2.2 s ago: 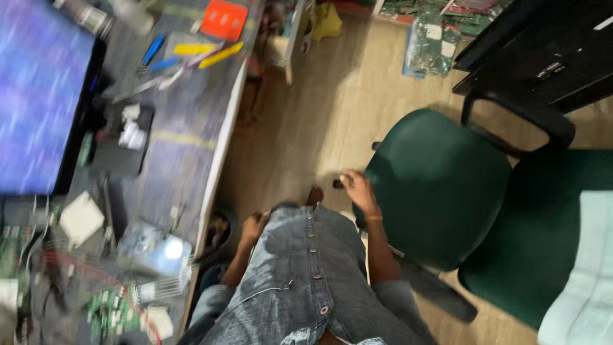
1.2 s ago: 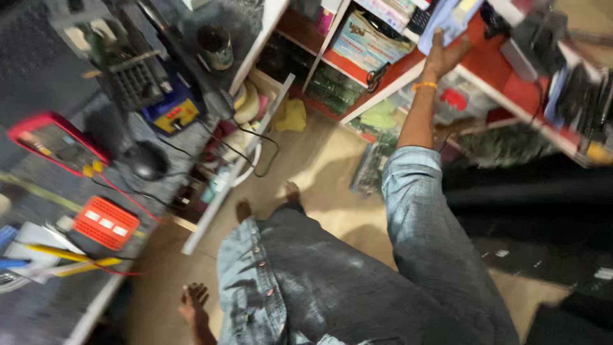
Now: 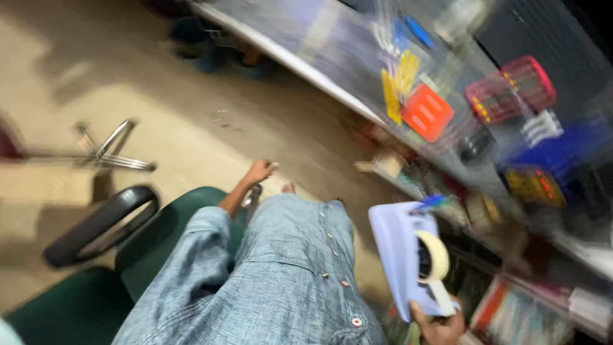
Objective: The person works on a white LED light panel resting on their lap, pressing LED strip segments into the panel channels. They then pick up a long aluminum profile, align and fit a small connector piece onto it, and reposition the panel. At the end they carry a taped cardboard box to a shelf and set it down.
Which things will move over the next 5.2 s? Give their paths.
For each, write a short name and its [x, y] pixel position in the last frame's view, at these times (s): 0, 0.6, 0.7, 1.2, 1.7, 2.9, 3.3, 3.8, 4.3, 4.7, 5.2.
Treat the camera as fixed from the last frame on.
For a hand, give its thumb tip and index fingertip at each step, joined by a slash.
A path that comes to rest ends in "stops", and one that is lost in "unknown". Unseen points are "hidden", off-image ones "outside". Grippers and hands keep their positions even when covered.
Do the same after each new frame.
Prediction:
lavender tape dispenser: [412, 257] [186, 93] [149, 74] outside outside outside outside outside outside outside outside
left hand: [288, 159]/[281, 166] [213, 155]/[215, 156] [202, 155]/[203, 156] [139, 144]/[147, 147] outside outside outside outside outside outside outside
right hand: [415, 302]/[440, 290] [223, 112]/[227, 89] [189, 92]/[192, 71] outside outside outside outside outside outside outside outside

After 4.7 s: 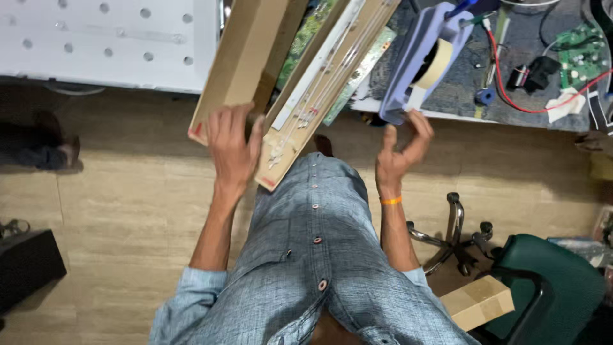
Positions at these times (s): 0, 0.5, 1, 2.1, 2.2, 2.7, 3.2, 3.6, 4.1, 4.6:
long cardboard box lid with handwriting: [251, 53] [249, 52] [245, 29] [349, 17] [344, 17] [342, 34] [369, 5] outside [334, 41] outside
long cardboard box tray with LED strips: [330, 72] [330, 72] [328, 59] hidden hidden [340, 99] hidden hidden hidden hidden
left hand: [264, 123]/[257, 107] [253, 93]/[245, 89] [256, 57]/[247, 58] [272, 70]/[282, 52] [266, 73]/[278, 58] [262, 93]/[274, 76] [275, 95]/[282, 76] [280, 98]/[287, 82] [280, 114]/[271, 102] [267, 143]/[254, 127]
right hand: [388, 123]/[411, 111] [347, 94]/[353, 82] [327, 102]/[334, 87] [349, 34]/[385, 5] [344, 39]/[385, 10] [339, 73]/[377, 49] [345, 75]/[377, 56] [349, 81]/[372, 58] [338, 71]/[328, 57] [382, 22]/[382, 6]

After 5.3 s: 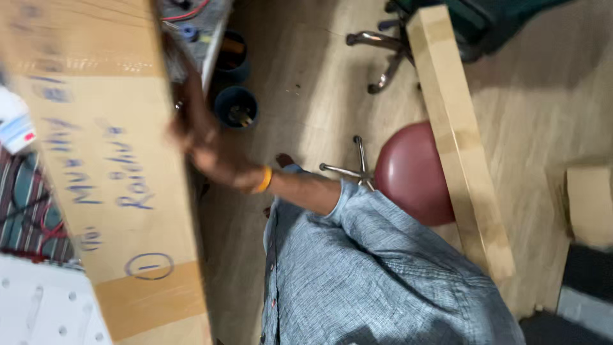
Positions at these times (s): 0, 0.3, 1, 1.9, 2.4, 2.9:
long cardboard box lid with handwriting: [101, 125] [293, 84] [418, 21] outside outside outside
long cardboard box tray with LED strips: hidden hidden [318, 59] outside outside hidden
left hand: [166, 327]/[135, 293] [168, 266]/[154, 216] [244, 131]/[244, 113] outside outside outside
right hand: [182, 137]/[187, 59] [354, 49]/[326, 32] [470, 19]/[458, 5] outside outside outside

